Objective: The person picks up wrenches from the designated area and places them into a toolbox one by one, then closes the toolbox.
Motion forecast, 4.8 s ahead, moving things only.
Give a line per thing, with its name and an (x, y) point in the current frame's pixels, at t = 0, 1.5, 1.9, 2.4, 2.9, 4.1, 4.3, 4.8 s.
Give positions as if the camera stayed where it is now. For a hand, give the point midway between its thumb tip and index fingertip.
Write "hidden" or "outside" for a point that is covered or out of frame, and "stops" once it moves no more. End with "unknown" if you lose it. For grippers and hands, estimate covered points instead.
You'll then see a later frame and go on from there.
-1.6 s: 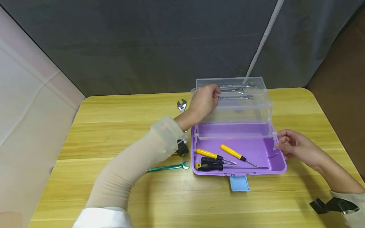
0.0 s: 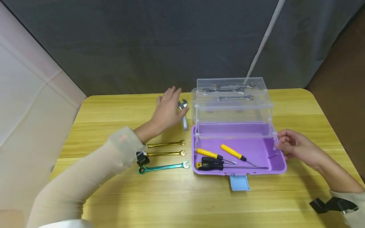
silver adjustable wrench: (184, 117) (180, 113) (181, 113) (181, 113) (180, 112) (173, 108) (173, 107) (171, 104)
left hand: (177, 99) (170, 123) (169, 125) (168, 125) (166, 123) (160, 110) (159, 109) (158, 106)

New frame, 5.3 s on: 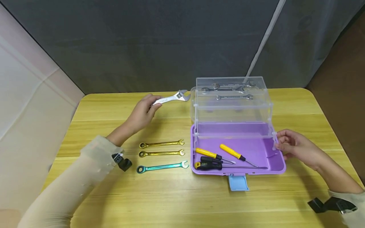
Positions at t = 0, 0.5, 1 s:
silver adjustable wrench: (170, 99) (173, 97) (183, 95)
left hand: (155, 101) (158, 100) (168, 97)

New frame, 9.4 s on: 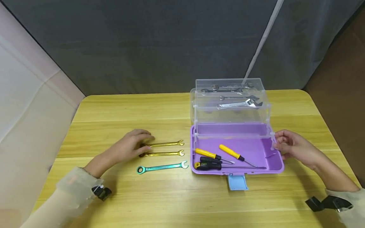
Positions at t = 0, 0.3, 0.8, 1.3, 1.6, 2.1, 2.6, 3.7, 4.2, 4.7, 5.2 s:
gold combination wrench: (161, 144) (161, 144) (161, 144) (160, 143) (159, 141) (158, 139) (158, 136) (160, 128) (165, 124) (180, 120) (195, 118)
left hand: (146, 142) (143, 144) (142, 146) (141, 142) (143, 140) (144, 138) (143, 135) (145, 129) (150, 125) (164, 121) (178, 119)

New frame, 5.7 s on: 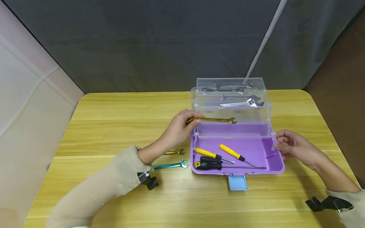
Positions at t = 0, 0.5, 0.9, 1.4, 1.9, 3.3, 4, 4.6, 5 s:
gold combination wrench: (212, 120) (219, 116) (219, 116) (223, 115) (228, 114) stops
left hand: (194, 120) (202, 116) (202, 115) (201, 116) (208, 117) (207, 120) (189, 119) (166, 131) (151, 138)

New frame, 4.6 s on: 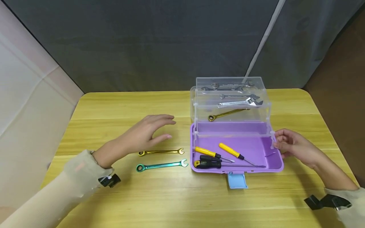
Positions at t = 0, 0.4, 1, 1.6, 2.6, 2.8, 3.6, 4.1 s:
gold combination wrench: (161, 152) (161, 152) (161, 152) (162, 152) (161, 149) (160, 147) (162, 146) (162, 142)
left hand: (166, 130) (151, 137) (139, 148) (139, 154) (140, 151) (144, 149) (149, 145) (147, 142)

